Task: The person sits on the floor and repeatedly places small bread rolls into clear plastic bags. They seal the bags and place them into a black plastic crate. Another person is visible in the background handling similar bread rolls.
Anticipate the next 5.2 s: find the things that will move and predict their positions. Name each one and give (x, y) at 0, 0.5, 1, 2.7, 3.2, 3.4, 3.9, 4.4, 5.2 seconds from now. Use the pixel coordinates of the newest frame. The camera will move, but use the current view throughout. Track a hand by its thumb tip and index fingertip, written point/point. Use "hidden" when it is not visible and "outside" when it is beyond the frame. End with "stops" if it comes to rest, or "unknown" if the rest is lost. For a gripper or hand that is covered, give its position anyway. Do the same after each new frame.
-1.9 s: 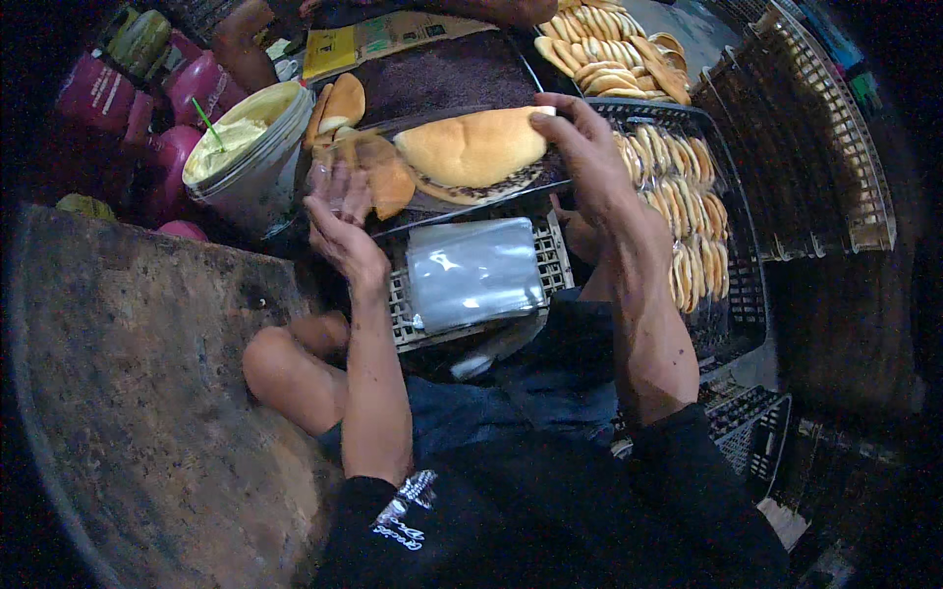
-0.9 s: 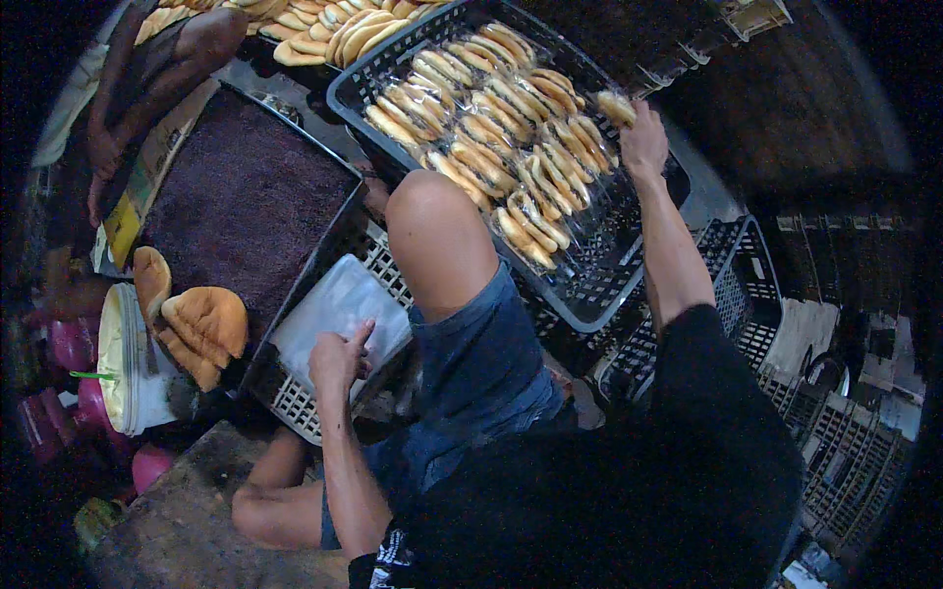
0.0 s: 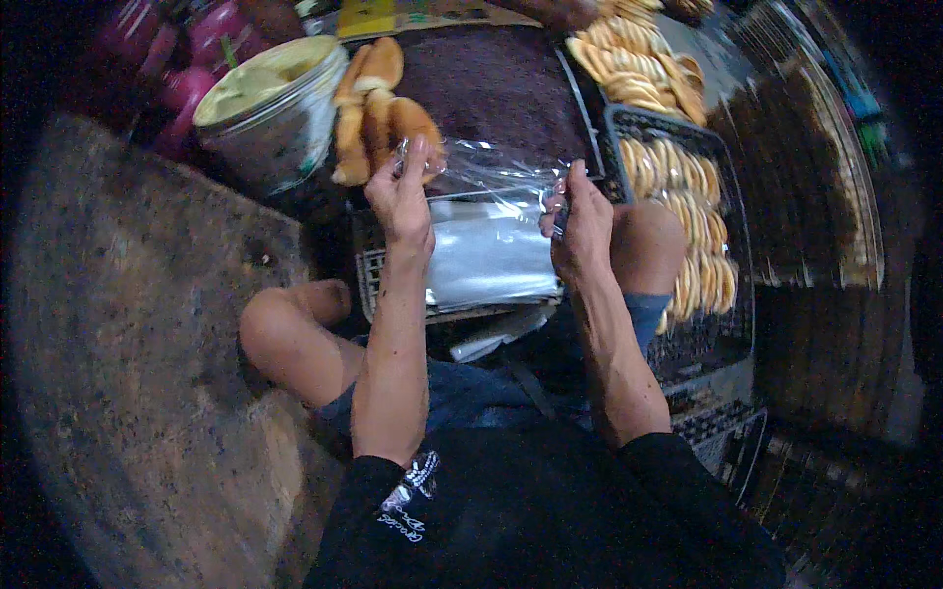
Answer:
filled bread roll: (417, 134) (462, 132) (582, 150) (647, 340) (668, 345) stops
filled bread roll: (382, 66) (382, 66) (382, 66) (382, 66) (382, 66) (382, 66) (388, 64) (553, 133) (670, 116)
clear plastic bag: (489, 172) (367, 137) (432, 134) (648, 340) (668, 345) stops
clear plastic bag: hidden hidden hidden hidden hidden (507, 165) (290, 133) (397, 125) (674, 123)
left hand: (417, 141)/(425, 151) (294, 162)/(328, 166) (332, 134)/(365, 157) (499, 268)/(474, 284) (485, 209)/(507, 255) (448, 171)/(467, 186) (209, 165)/(249, 154) (292, 134)/(311, 118) (663, 103)/(632, 95)
right hand: (568, 169)/(551, 180) (486, 135)/(489, 125) (653, 132)/(635, 110) (662, 309)/(678, 320) (561, 200)/(561, 206) (576, 186)/(565, 197) (375, 94)/(403, 70) (617, 136)/(595, 91) (680, 192)/(706, 142)

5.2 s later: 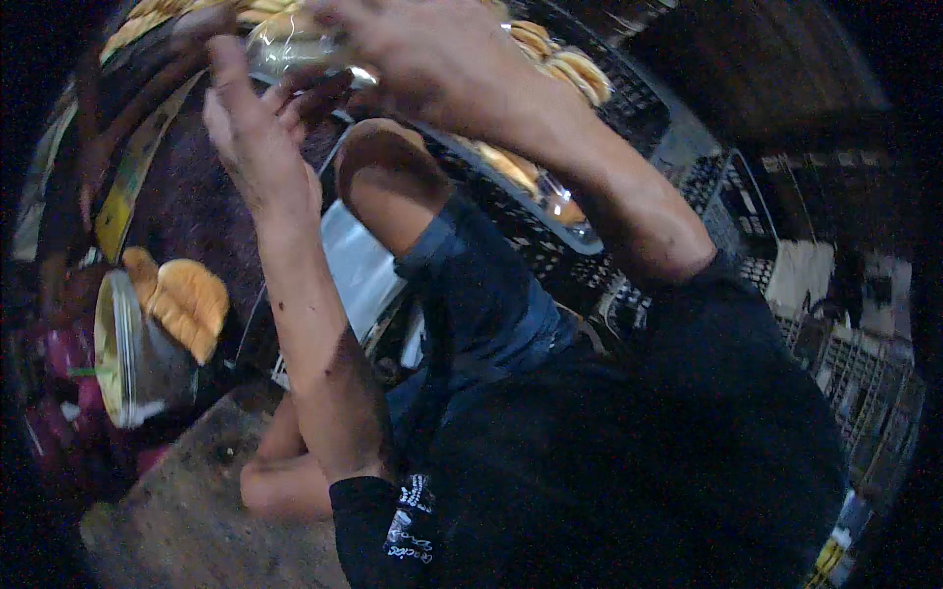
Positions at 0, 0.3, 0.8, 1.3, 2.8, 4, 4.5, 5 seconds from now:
filled bread roll: (295, 41) (608, 138) hidden hidden hidden (555, 180) stops
filled bread roll: (196, 294) (196, 294) (196, 294) (196, 294) (209, 253) (592, 126) hidden hidden
clear plastic bag: (295, 47) (608, 146) hidden hidden hidden (555, 180) stops
clear plastic bag: hidden hidden hidden (249, 236) (212, 258) (593, 128) hidden hidden
clear plastic bag: hidden hidden hidden hidden hidden hidden (256, 262) (184, 255)
left hand: (242, 68)/(254, 71) (278, 201)/(284, 229) (344, 277)/(351, 295) (205, 317)/(216, 301) (181, 323)/(178, 305) (352, 300)/(340, 337) (246, 271)/(300, 292) (126, 371)/(140, 357)
right hand: (384, 83)/(349, 13) (601, 130)/(637, 114) (293, 236)/(294, 183) (262, 218)/(272, 231) (209, 246)/(203, 192) (600, 86)/(596, 114) (241, 243)/(249, 223) (176, 227)/(194, 235)

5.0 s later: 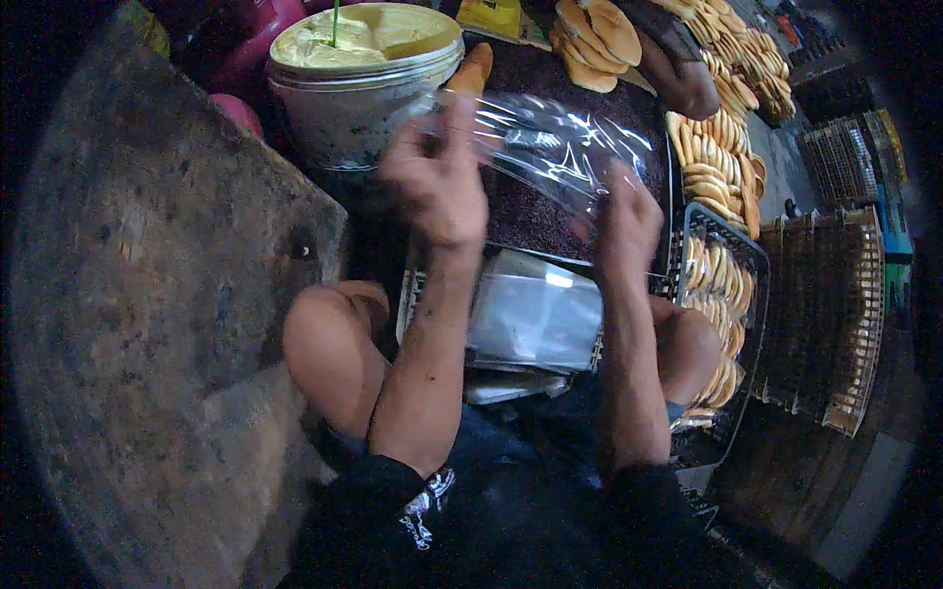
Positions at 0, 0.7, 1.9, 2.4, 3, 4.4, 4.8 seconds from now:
filled bread roll: (470, 74) (633, 194) (718, 445) (701, 431) (701, 431) hidden hidden
clear plastic bag: (542, 147) (476, 152) (715, 445) (701, 431) (701, 431) hidden hidden
clear plastic bag: hidden hidden hidden hidden hidden (604, 255) (590, 227)
black plastic crate with sticker sheet: (688, 526) (688, 526) (688, 526) (668, 537) (699, 495) (734, 362) (734, 362)
left hand: (463, 103)/(465, 118) (361, 123)/(381, 109) (696, 335)/(684, 314) (542, 320)/(501, 316) (551, 307)/(519, 305) (522, 272)/(486, 288) (534, 174)/(537, 173)
right hand: (613, 165)/(590, 175) (682, 217)/(685, 188) (731, 446)/(758, 461) (685, 491)/(699, 517) (621, 516)/(635, 522) (695, 223)/(681, 225) (638, 247)/(623, 235)

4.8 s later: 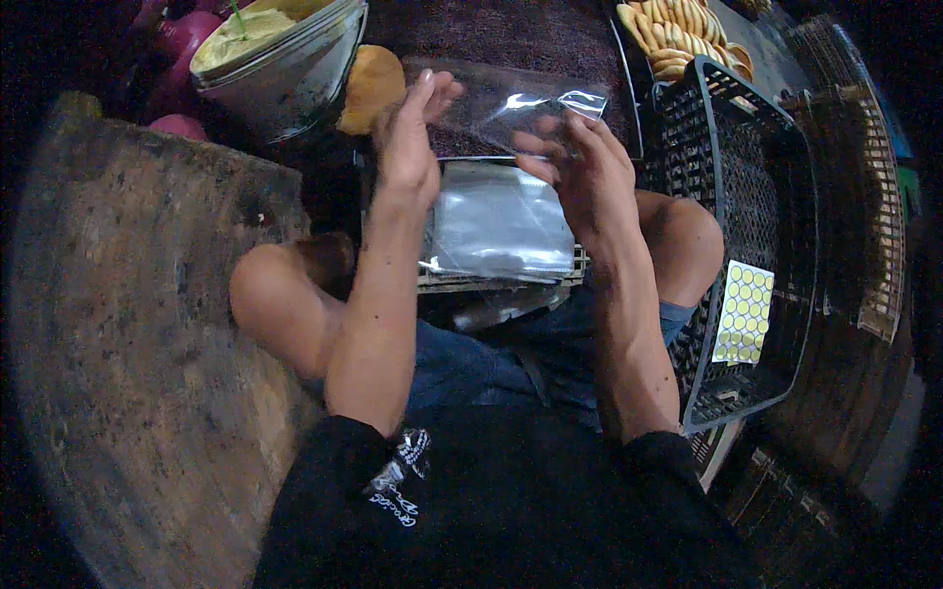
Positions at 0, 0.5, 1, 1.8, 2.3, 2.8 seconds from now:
filled bread roll: (371, 88) (371, 88) (589, 137) (643, 157) (667, 124) (523, 116)
clear plastic bag: (508, 110) (235, 117) (383, 70) (415, 95) (413, 78) (467, 105)
left hand: (429, 75)/(445, 77) (176, 115)/(189, 130) (251, 93)/(300, 81) (261, 87)/(326, 63) (216, 122)/(289, 81) (365, 115)/(392, 61)
right hand: (564, 114)/(550, 109) (336, 135)/(375, 90) (658, 140)/(655, 107) (733, 151)/(695, 112) (769, 140)/(725, 89) (614, 119)/(625, 81)

